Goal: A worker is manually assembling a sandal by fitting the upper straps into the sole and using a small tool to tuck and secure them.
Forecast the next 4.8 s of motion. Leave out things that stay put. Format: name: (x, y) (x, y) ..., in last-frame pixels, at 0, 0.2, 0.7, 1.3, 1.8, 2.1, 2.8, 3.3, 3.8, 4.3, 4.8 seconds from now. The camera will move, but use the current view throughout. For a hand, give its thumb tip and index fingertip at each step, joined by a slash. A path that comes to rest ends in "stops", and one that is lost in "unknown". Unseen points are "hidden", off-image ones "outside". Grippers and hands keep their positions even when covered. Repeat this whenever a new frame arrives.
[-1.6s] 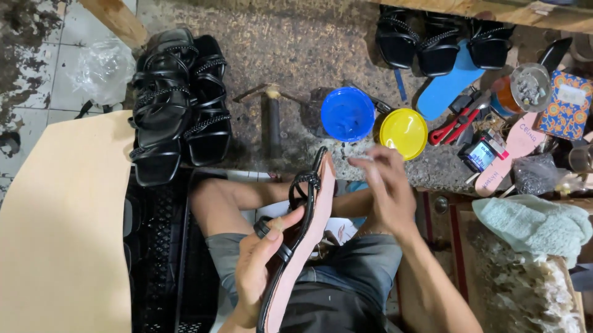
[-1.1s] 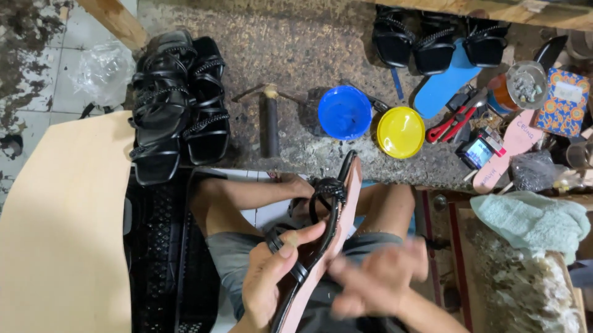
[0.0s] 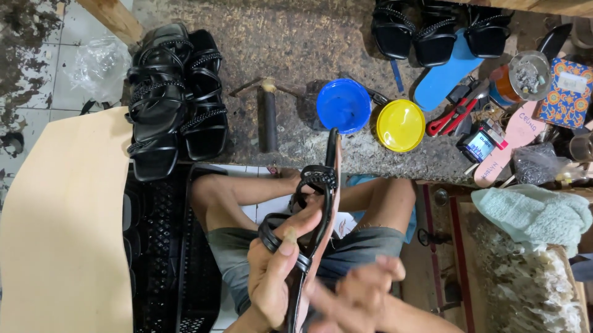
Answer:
black strappy sandal with pink underside: (316, 236) (324, 237) (322, 235) (312, 224) (298, 216) (303, 212) (313, 226) (319, 228) (324, 227) (313, 208) (290, 195)
left hand: (289, 244)/(318, 218) (296, 252)/(326, 222) (297, 249)/(326, 222) (289, 230)/(309, 202) (260, 224)/(291, 196) (267, 214)/(298, 187) (282, 235)/(316, 209) (289, 237)/(320, 212) (293, 230)/(325, 208) (284, 211)/(306, 181) (254, 202)/(258, 158)
right hand: (338, 309)/(315, 284) (340, 285)/(335, 236) (331, 307)/(318, 267) (334, 275)/(344, 247) (342, 141)/(350, 135) (350, 284)/(332, 240) (332, 312)/(327, 264) (346, 326)/(324, 270) (331, 324)/(311, 272) (325, 328)/(312, 281) (341, 136)/(350, 117)

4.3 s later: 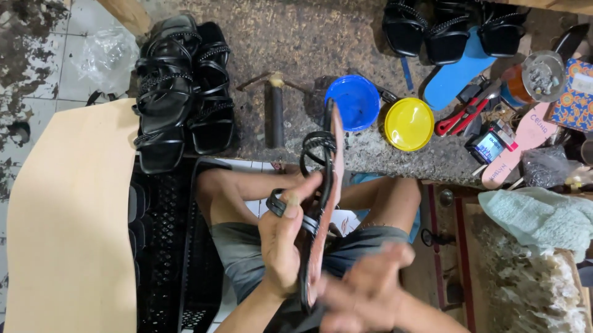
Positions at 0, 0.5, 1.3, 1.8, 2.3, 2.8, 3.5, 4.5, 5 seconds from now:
black strappy sandal with pink underside: (323, 205) (300, 191) (320, 192) (333, 197) (337, 197) (337, 199) (334, 205) (304, 190) (324, 201)
left hand: (294, 208)/(316, 178) (263, 198)/(268, 153) (273, 199)/(286, 150) (285, 191)/(306, 153) (289, 195)/(310, 156) (291, 192)/(312, 156) (294, 181)/(323, 159) (268, 169)/(288, 154) (282, 175)/(314, 161)
right hand: (331, 326)/(320, 279) (350, 133)/(360, 115) (316, 327)/(302, 282) (315, 318)/(304, 272) (322, 315)/(308, 273) (321, 314)/(307, 275) (305, 304)/(299, 253) (372, 216)/(335, 184) (298, 305)/(289, 253)

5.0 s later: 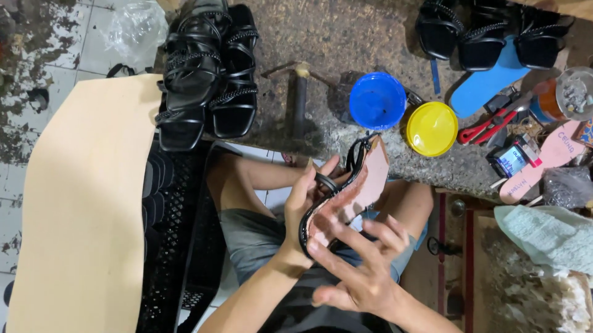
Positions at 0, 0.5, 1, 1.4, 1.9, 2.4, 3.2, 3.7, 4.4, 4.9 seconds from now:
black strappy sandal with pink underside: (347, 198) (354, 205) (354, 207) (354, 205) (326, 206) (298, 190) (347, 226) (347, 247) (344, 252) (339, 254)
left hand: (308, 166)/(339, 156) (322, 170)/(353, 163) (322, 173)/(351, 167) (324, 168)/(355, 164) (298, 160)/(334, 165) (279, 189)/(271, 173) (338, 225)/(339, 180) (350, 246)/(354, 206) (348, 251)/(345, 199) (338, 254)/(357, 199)
right hand: (318, 299)/(311, 246) (328, 284)/(313, 234) (330, 282)/(319, 235) (327, 289)/(317, 243) (397, 196)/(424, 164) (361, 200)/(379, 152) (391, 249)/(373, 198) (362, 259)/(357, 215) (369, 254)/(366, 206) (353, 269)/(348, 227)

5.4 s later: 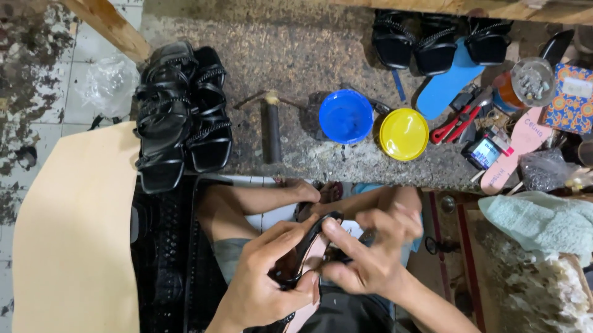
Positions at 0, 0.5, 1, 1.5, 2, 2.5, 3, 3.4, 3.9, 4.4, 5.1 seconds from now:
black strappy sandal with pink underside: (304, 276) (300, 277) (295, 273) (281, 257) (288, 255) (311, 269) (314, 267) (317, 268) (318, 269) (291, 260) (307, 257)
left hand: (313, 274)/(317, 218) (312, 274)/(318, 218) (312, 263)/(316, 231) (276, 222)/(280, 238) (280, 232)/(267, 256) (300, 265)/(297, 282) (302, 260)/(295, 281) (305, 261)/(298, 279) (307, 260)/(297, 281) (278, 232)/(265, 256) (290, 245)/(284, 266)
right hand: (328, 275)/(328, 225) (314, 278)/(316, 231) (341, 222)/(349, 172) (337, 144)/(346, 118) (372, 184)/(353, 166) (342, 275)/(343, 228) (336, 281)/(328, 238) (341, 277)/(335, 237) (337, 292)/(329, 249) (336, 142)/(344, 125) (331, 292)/(313, 249)

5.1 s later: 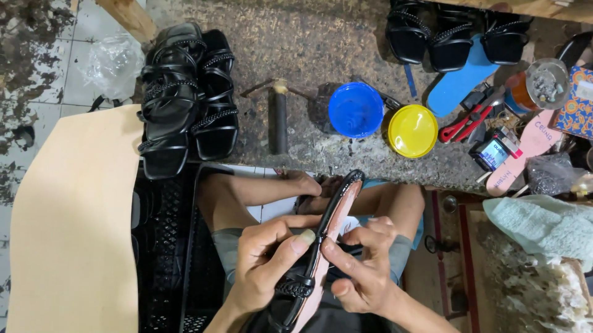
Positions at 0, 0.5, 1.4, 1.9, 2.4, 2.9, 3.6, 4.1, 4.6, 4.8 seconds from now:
black strappy sandal with pink underside: (319, 252) (326, 256) (326, 254) (315, 248) (294, 223) (300, 220) (334, 241) (338, 241) (334, 239) (341, 241)
left hand: (302, 238)/(294, 260) (312, 247)/(303, 268) (313, 242)/(298, 263) (283, 229)/(293, 226) (264, 219)/(272, 222) (273, 228)/(276, 241) (304, 259)/(304, 264) (313, 263)/(310, 267) (308, 260)/(309, 263) (312, 264)/(313, 268)
right hand: (342, 288)/(323, 243) (345, 300)/(330, 256) (331, 319)/(327, 278) (370, 204)/(384, 152) (353, 137)/(363, 108) (374, 164)/(352, 155) (352, 296)/(343, 250) (353, 297)/(338, 253) (339, 326)/(332, 278) (352, 293)/(339, 248)

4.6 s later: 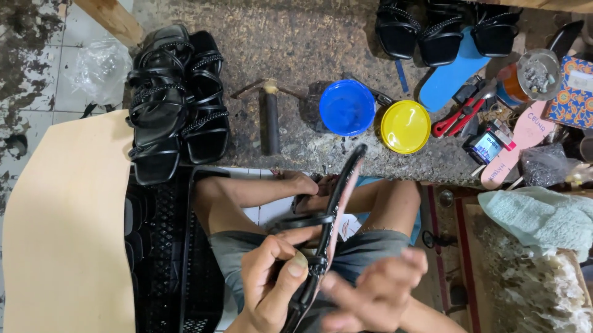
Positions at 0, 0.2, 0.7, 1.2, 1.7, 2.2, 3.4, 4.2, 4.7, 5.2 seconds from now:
black strappy sandal with pink underside: (325, 239) (332, 241) (332, 240) (319, 235) (300, 225) (315, 227) (321, 231) (323, 232) (322, 232) (296, 208)
left hand: (299, 261)/(301, 264) (302, 265)/(304, 269) (304, 262)/(306, 268) (295, 246)/(298, 255) (271, 226)/(275, 238) (290, 230)/(292, 243) (302, 237)/(304, 248) (306, 233)/(302, 250) (294, 229)/(295, 236) (275, 220)/(282, 203)
right hand: (333, 327)/(325, 278) (344, 293)/(332, 248) (339, 302)/(334, 265) (315, 311)/(318, 272) (341, 131)/(346, 118) (330, 297)/(318, 245) (338, 298)/(326, 250) (335, 311)/(325, 278) (345, 298)/(333, 248) (340, 129)/(352, 107)

